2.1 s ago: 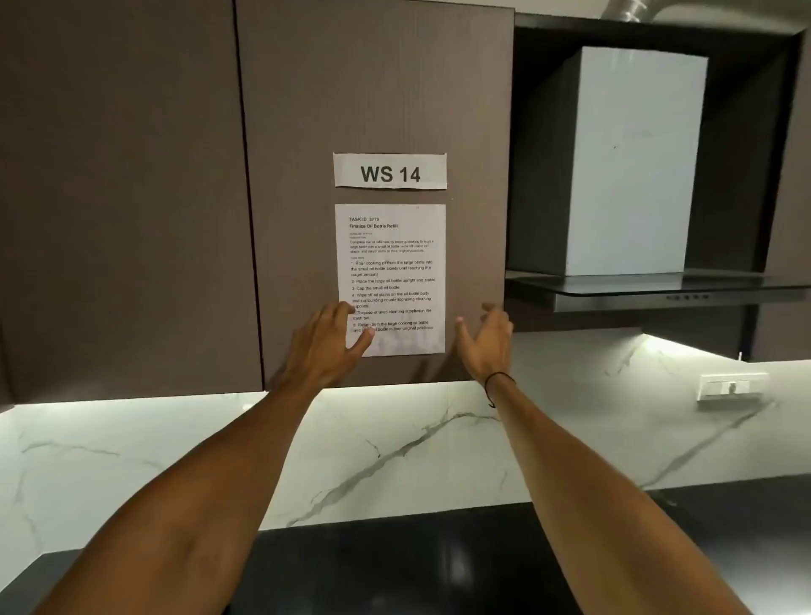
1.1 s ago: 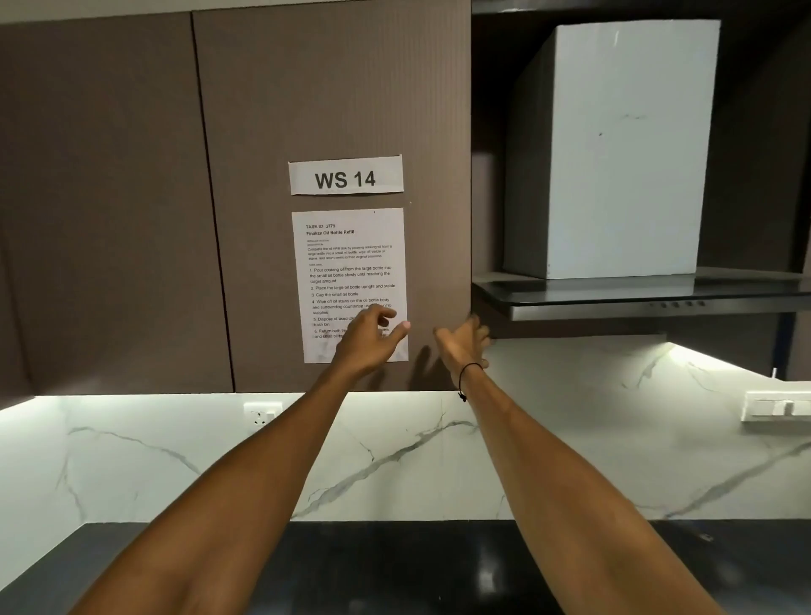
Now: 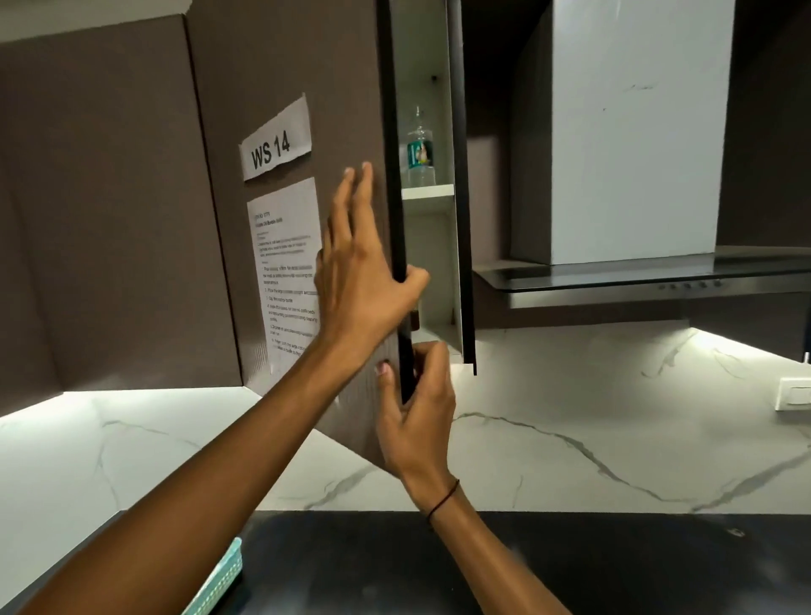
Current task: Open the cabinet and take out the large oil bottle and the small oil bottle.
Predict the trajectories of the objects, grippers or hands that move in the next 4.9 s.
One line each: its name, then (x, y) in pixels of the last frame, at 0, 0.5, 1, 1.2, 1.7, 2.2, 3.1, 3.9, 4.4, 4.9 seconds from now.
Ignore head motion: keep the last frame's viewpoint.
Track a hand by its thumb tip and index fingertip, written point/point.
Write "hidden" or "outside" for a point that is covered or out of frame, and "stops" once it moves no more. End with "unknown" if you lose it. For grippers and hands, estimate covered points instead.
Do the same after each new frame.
brown cabinet door with paper signs: (302, 216) (171, 237) (90, 238) (77, 236) (63, 225) (174, 286) stops
small oil bottle with black top: hidden (400, 308) (400, 308) (400, 308) (400, 308) (400, 308) (400, 308) (403, 307) (389, 310) (382, 308)
left hand: (413, 262)/(360, 166) (155, 270)/(80, 175) outside outside outside outside (324, 325)/(312, 312) (344, 304)/(325, 291) (391, 334)/(377, 316) (390, 335)/(381, 324)
right hand: (384, 360)/(402, 357) (117, 452)/(169, 412) outside outside outside outside (357, 328)/(369, 315) (389, 304)/(419, 296) (374, 314)/(391, 307) (367, 314)/(386, 303)

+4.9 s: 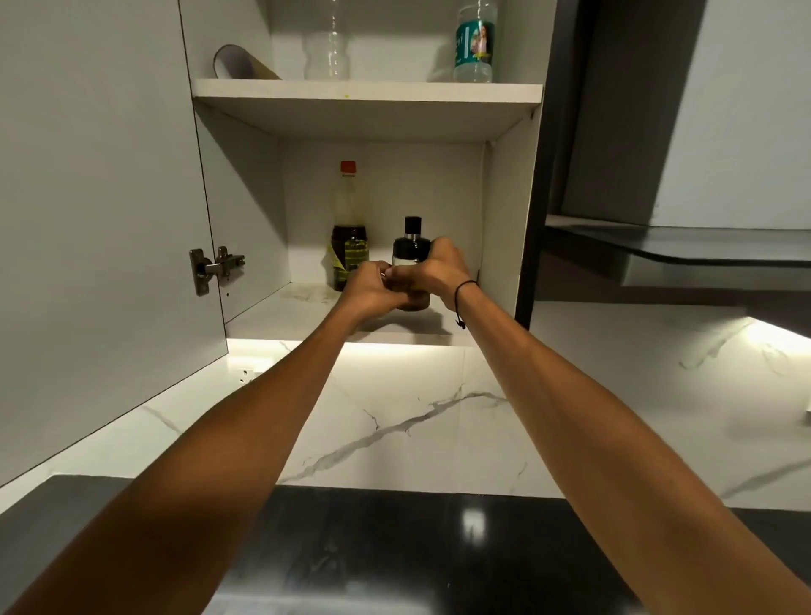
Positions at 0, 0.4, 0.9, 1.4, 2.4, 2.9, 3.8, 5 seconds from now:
small oil bottle with black top: (411, 265) (425, 318) (411, 473) (410, 582) outside outside stops
left hand: (415, 302)/(402, 286) (435, 360)/(414, 344) (415, 524)/(401, 496) outside/(400, 597) outside outside/(393, 566) (383, 366)/(375, 345) (361, 264)/(331, 235)
right hand: (386, 272)/(410, 258) (389, 326)/(421, 300) (375, 489)/(408, 454) (388, 608)/(409, 571) outside (392, 592)/(426, 552) (381, 357)/(398, 342) (334, 234)/(366, 227)

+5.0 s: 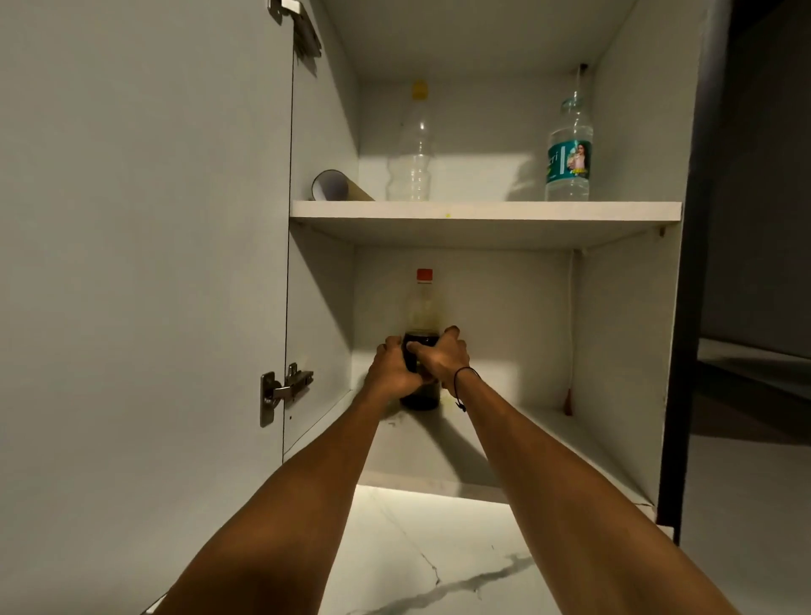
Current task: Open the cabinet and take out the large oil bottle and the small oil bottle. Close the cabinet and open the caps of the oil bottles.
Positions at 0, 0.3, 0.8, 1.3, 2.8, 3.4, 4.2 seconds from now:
large oil bottle with yellow label: (422, 345) (422, 344) (422, 348) (433, 379) outside outside outside
red bottle cap: (424, 275) (425, 275) (425, 275) (439, 274) outside outside outside
left hand: (435, 380)/(401, 344) (434, 371)/(407, 349) (427, 372)/(409, 348) (438, 415)/(409, 376) outside outside outside
right hand: (407, 345)/(440, 336) (400, 343)/(432, 338) (396, 349)/(426, 338) (399, 382)/(440, 362) outside outside outside

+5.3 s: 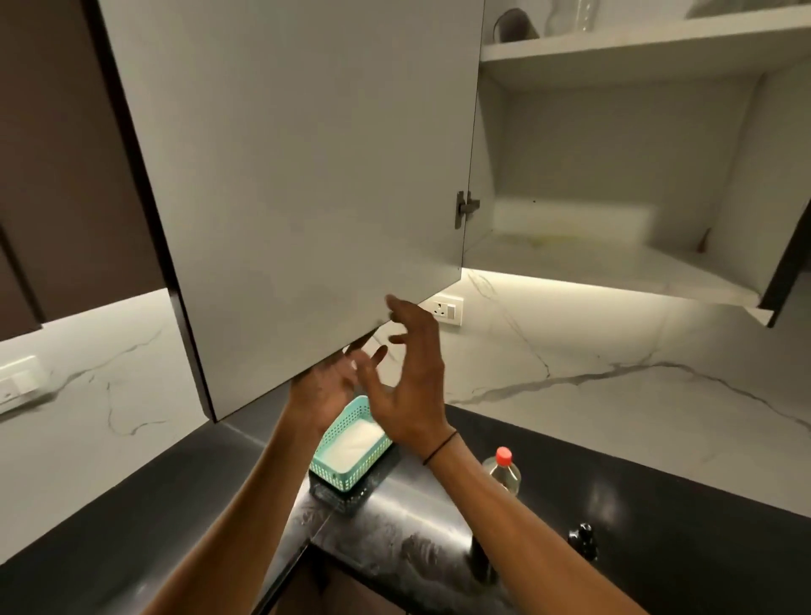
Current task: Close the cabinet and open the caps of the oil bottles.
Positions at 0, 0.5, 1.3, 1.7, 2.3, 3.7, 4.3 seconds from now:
brown cabinet door with paper signs: (310, 158) (394, 169) (650, 105) (647, 94) (622, 109) (586, 260) (586, 260)
right hand: (360, 344)/(394, 299) (332, 410)/(354, 374) (781, 377)/outside (790, 336)/outside (762, 304)/(784, 296) (433, 384)/(451, 376) (371, 413)/(383, 403)

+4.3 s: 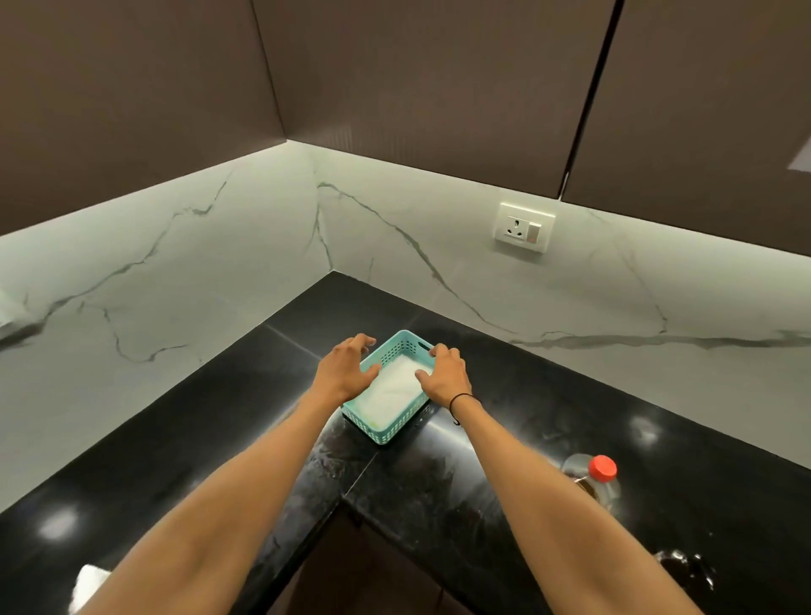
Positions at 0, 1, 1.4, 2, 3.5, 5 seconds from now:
large oil bottle with yellow label: (588, 488) (564, 497) (566, 502) stops
red bottle cap: (602, 468) hidden hidden (599, 469) (643, 457) hidden
left hand: (380, 366)/(373, 342) (580, 521)/(595, 460) (595, 530)/(604, 476) (593, 522)/(604, 471) (591, 525)/(610, 466) outside/(635, 578)
right hand: (416, 373)/(431, 359) (586, 452)/(608, 454) (599, 444)/(602, 486) (613, 476)/(607, 457) (634, 464)/(643, 447) (657, 587)/(740, 596)

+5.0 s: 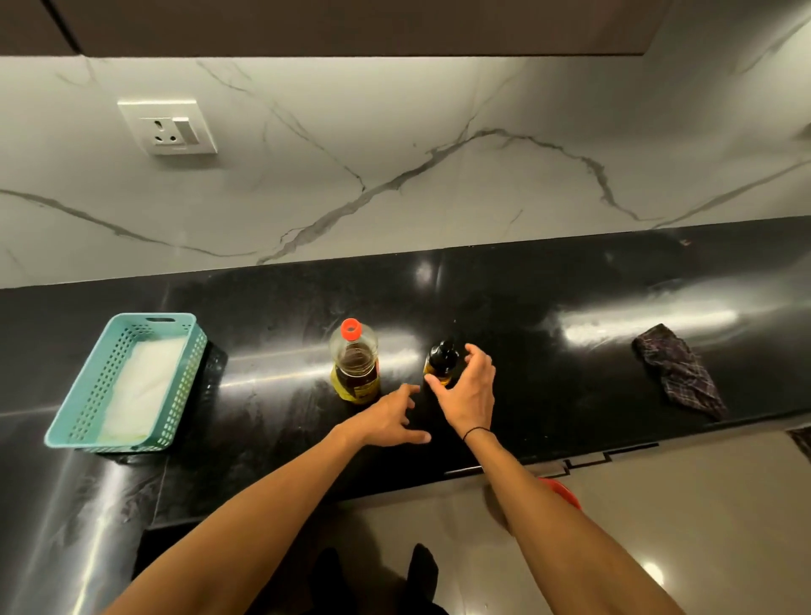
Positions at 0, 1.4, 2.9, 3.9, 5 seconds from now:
left hand: (428, 440)/(418, 385) (457, 382)/(443, 364) (463, 377)/(442, 359) (463, 381)/(437, 354) (461, 389)/(429, 356)
right hand: (428, 381)/(468, 350) (433, 374)/(442, 350) (441, 368)/(440, 351) (459, 373)/(428, 355) (453, 374)/(421, 357)

